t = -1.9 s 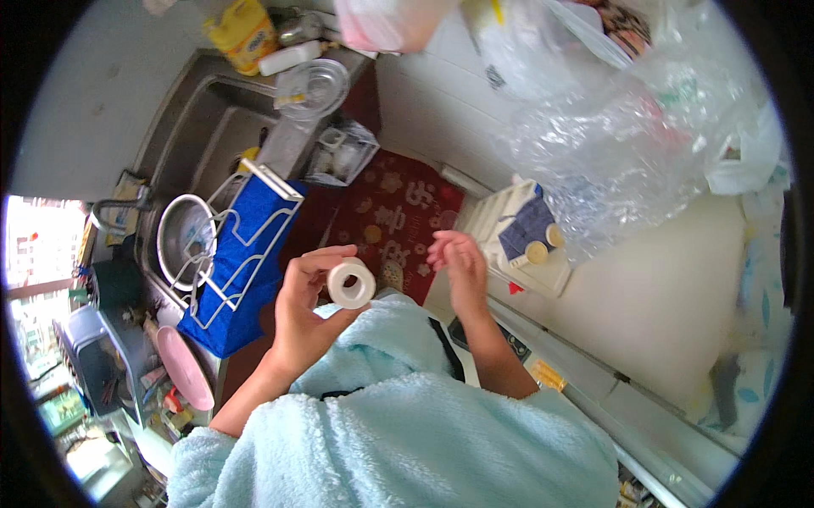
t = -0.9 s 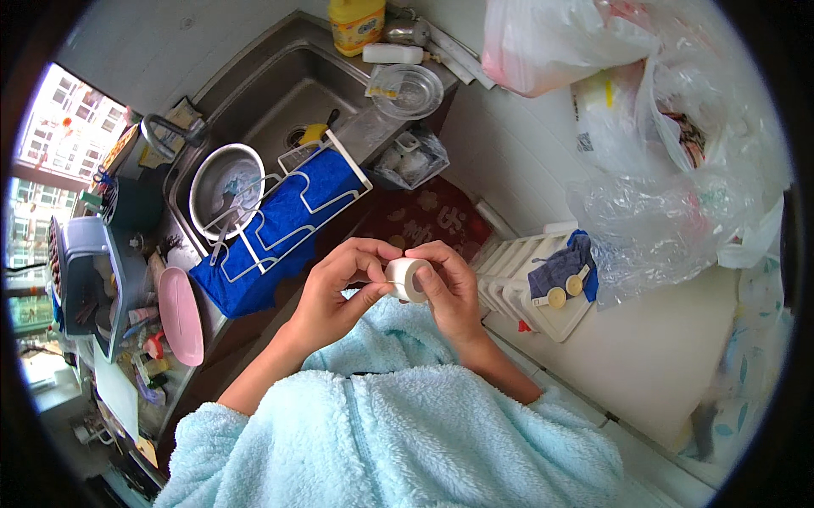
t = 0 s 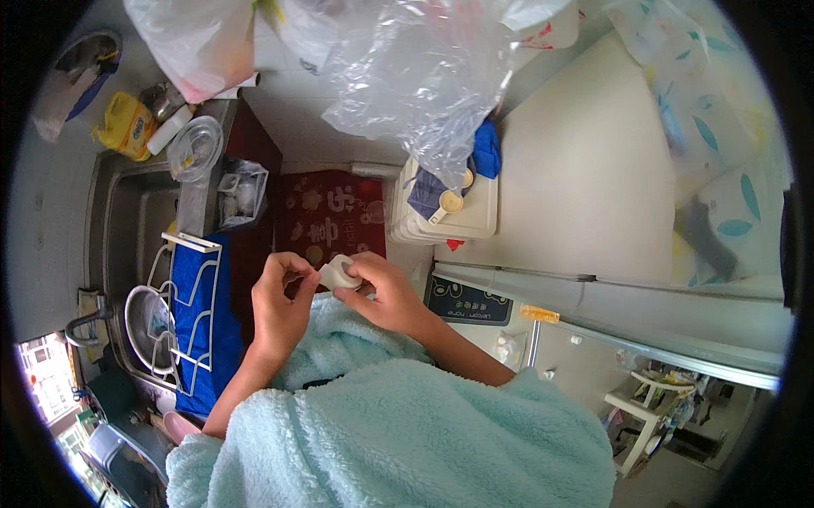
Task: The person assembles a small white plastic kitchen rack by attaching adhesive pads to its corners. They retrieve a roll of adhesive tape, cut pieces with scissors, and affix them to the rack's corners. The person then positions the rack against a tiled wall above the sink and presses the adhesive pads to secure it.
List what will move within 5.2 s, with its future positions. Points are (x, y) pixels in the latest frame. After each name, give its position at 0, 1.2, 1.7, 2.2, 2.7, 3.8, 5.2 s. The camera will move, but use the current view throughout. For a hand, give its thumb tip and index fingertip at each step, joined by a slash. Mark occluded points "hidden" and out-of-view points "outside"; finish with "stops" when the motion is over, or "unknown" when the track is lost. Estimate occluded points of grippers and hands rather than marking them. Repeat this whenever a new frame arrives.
white adhesive tape roll: (341, 273) hidden (299, 240) (150, 327) (148, 381) (162, 365) (164, 385)
round cream adhesive hook: (450, 202) (452, 202) (270, 270) (148, 365) (143, 363) (145, 356) (151, 376)
left hand: (316, 276)/(303, 267) (269, 307)/(270, 298) (228, 333)/(205, 305) (151, 387)/(140, 354) (147, 383)/(132, 354) (156, 379)/(136, 350) (131, 393)/(145, 344)
right hand: (339, 293)/(348, 278) (444, 207)/(470, 200) (275, 295)/(291, 226) (171, 372)/(141, 314) (155, 405)/(153, 372) (168, 381)/(168, 361) (173, 407)/(167, 382)

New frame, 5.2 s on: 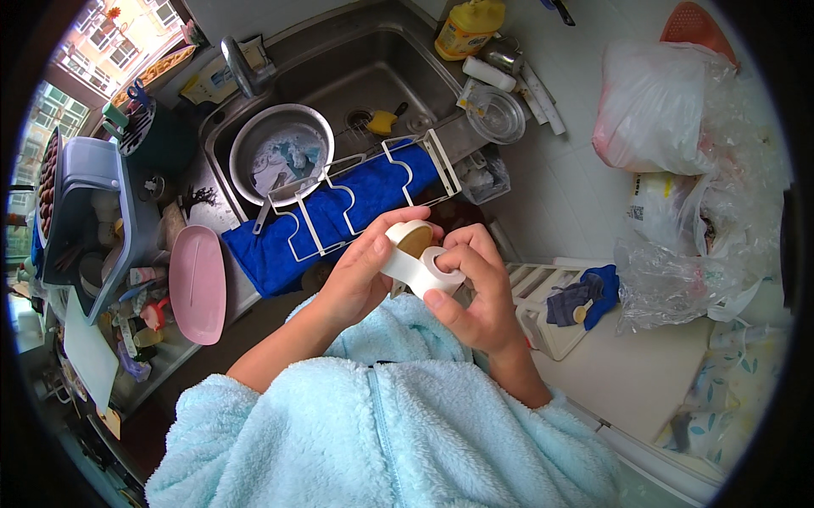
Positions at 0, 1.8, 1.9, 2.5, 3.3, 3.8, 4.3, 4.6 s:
white adhesive tape roll: (439, 273) (454, 251) (454, 251) (443, 247) (428, 245) (421, 264) (401, 260) (351, 258)
round cream adhesive hook: (410, 240) (390, 239) (390, 239) (391, 238) (376, 227) (383, 232) (355, 227) (302, 232)
left hand: (380, 228)/(425, 207) (380, 220)/(401, 206) (380, 221)/(400, 207) (372, 217)/(395, 205) (395, 257)/(370, 190) (392, 264)/(379, 191) (371, 259)/(353, 188) (322, 264)/(303, 192)
right hand: (424, 300)/(440, 273) (433, 256)/(457, 250) (432, 255)/(456, 250) (414, 257)/(446, 245) (416, 269)/(430, 244) (400, 289)/(423, 237) (382, 285)/(399, 229) (334, 284)/(345, 226)

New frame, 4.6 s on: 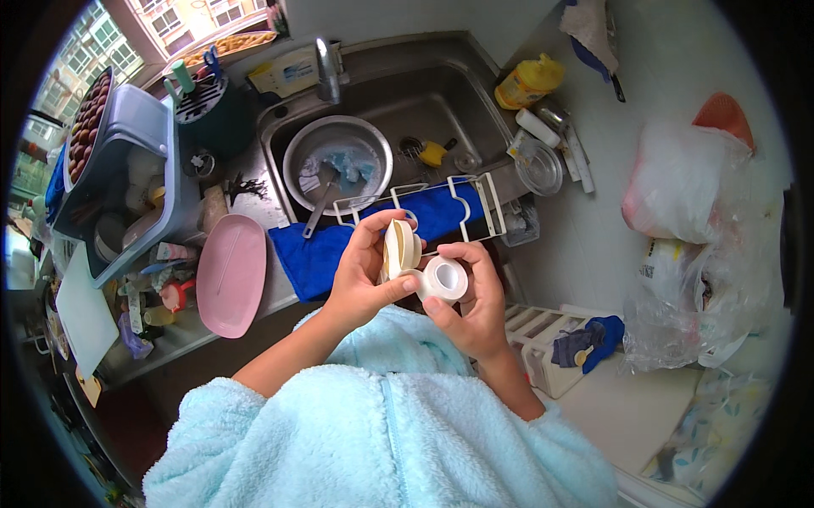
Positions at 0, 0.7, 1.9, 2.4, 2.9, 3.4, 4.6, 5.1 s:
white adhesive tape roll: (444, 279) (305, 238) (227, 233) (192, 229) (220, 209) (245, 208) (295, 238) (287, 232)
round cream adhesive hook: (401, 249) (267, 238) (228, 279) (195, 276) (208, 259) (228, 266) (266, 285) (258, 281)
blue-handled scissors: (212, 61) (212, 61) (211, 52) (192, 142) (298, 247) (346, 303) (334, 297) (327, 289)
left hand: (420, 281)/(401, 211) (285, 257)/(263, 211) (212, 274)/(216, 260) (178, 270)/(185, 249) (189, 247)/(201, 225) (209, 263)/(223, 224) (252, 287)/(267, 254) (241, 283)/(258, 244)
right hand: (426, 301)/(441, 250) (298, 254)/(304, 211) (213, 46)/(225, 32) (252, 142)/(248, 108) (353, 283)/(329, 280) (359, 354)/(350, 300) (372, 341)/(350, 292) (361, 322)/(342, 287)

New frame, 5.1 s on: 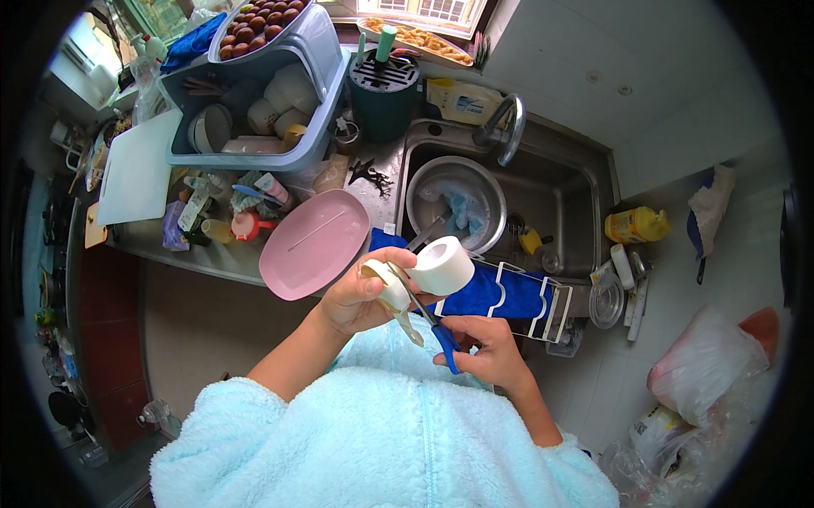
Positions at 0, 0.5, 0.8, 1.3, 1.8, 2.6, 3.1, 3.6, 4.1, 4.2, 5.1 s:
white adhesive tape roll: (444, 265) (424, 269) (422, 291) (474, 338) (499, 367) (545, 433) (552, 424) (534, 409) (500, 368) (482, 376) (494, 316)
round cream adhesive hook: (385, 286) (376, 281) (379, 291) (397, 278) (394, 271) stops
round cream adhesive hook: hidden hidden hidden hidden hidden (550, 474) (537, 474) (526, 475) (509, 386) (509, 378) (480, 279)
blue-handled scissors: (434, 324) (512, 287) (471, 292) (515, 356) (531, 390) (530, 465) (523, 467) (523, 482) (516, 405) (509, 400) (532, 362)
left hand: (373, 280)/(408, 257) (383, 271)/(410, 256) (392, 280)/(414, 275) (406, 286)/(397, 263) (396, 283)/(396, 249) (538, 435)/(555, 427) (553, 427)/(559, 419) (536, 414)/(540, 404) (500, 377)/(514, 370) (486, 383)/(501, 377) (491, 317)/(497, 297)
right hand: (438, 363)/(439, 326) (445, 311)/(475, 266) (421, 307)/(446, 274) (472, 345)/(501, 338) (498, 377)/(522, 371) (530, 454)/(534, 459) (524, 459)/(522, 469) (525, 471)/(525, 477) (518, 389)/(529, 389) (515, 380)/(525, 376) (480, 341)/(524, 328)

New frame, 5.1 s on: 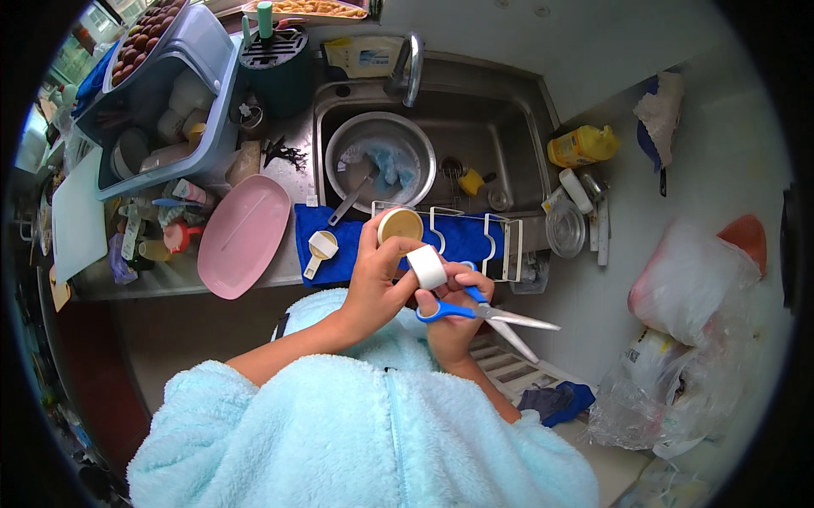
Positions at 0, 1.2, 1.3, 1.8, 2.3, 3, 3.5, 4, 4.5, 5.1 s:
white adhesive tape roll: (426, 267) (437, 273) (437, 272) (439, 272) (438, 272) (437, 272) (422, 272) (435, 278) (448, 279) (447, 277)
round cream adhesive hook: (399, 230) (416, 248) (415, 241) (420, 237) (417, 237) (423, 248) (415, 249) (400, 249) (402, 251) (402, 256)
blue-handled scissors: (481, 310) (505, 309) (503, 313) (482, 318) (475, 322) (476, 324) (450, 310) (450, 302) (461, 302) (462, 290)
left hand: (424, 269)/(424, 246) (405, 247)/(417, 219) (410, 252)/(419, 220) (416, 265)/(424, 224) (409, 265)/(424, 227) (404, 258)/(422, 225) (399, 245)/(410, 232) (372, 225)/(405, 226) (368, 222)/(410, 227) (398, 243)/(411, 231)
right hand: (416, 298)/(463, 274) (438, 299)/(477, 270) (436, 300)/(475, 272) (434, 295)/(470, 274) (433, 293)/(464, 277) (432, 294)/(463, 277) (415, 295)/(442, 274) (422, 301)/(451, 268) (432, 298)/(464, 267) (433, 293)/(462, 262)

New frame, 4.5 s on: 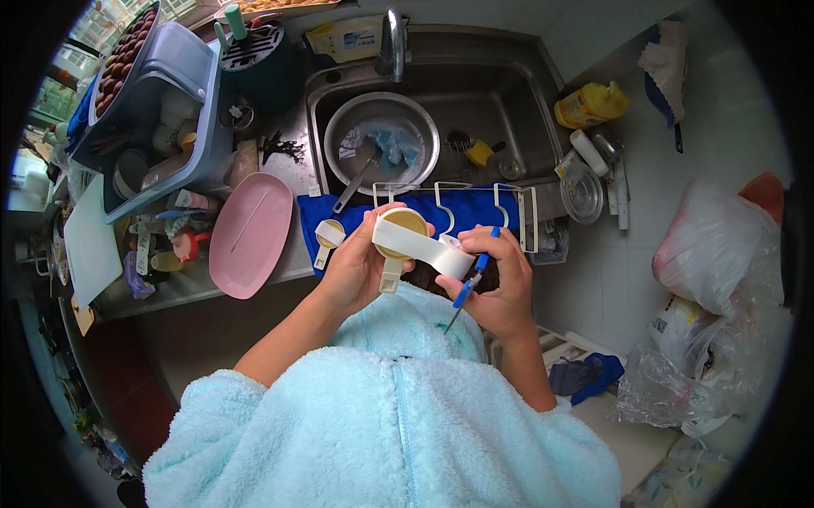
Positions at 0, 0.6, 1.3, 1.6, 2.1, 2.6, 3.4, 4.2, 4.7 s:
white adhesive tape roll: (453, 259) (453, 256) (452, 255) (451, 259) (445, 250) (446, 245) (419, 199) (458, 232) (461, 242)
round cream adhesive hook: (401, 234) (400, 239) (403, 234) (401, 231) (403, 241) (408, 246) (378, 201) (417, 226) (423, 231)
blue-handled scissors: (469, 282) (470, 268) (471, 262) (474, 248) (462, 245) (460, 250) (416, 309) (420, 302) (416, 302)
left hand: (364, 207)/(409, 206) (395, 226)/(411, 211) (396, 227)/(412, 224) (394, 223)/(410, 224) (394, 228)/(415, 223) (407, 251)/(420, 232) (362, 199)/(393, 183) (411, 228)/(440, 209) (414, 230)/(445, 218)
right hand: (438, 280)/(468, 245) (440, 274)/(466, 239) (436, 275)/(464, 235) (423, 279)/(454, 228) (428, 261)/(461, 223) (429, 263)/(461, 228) (402, 352)/(407, 317) (394, 337)/(405, 311) (384, 331)/(400, 314)

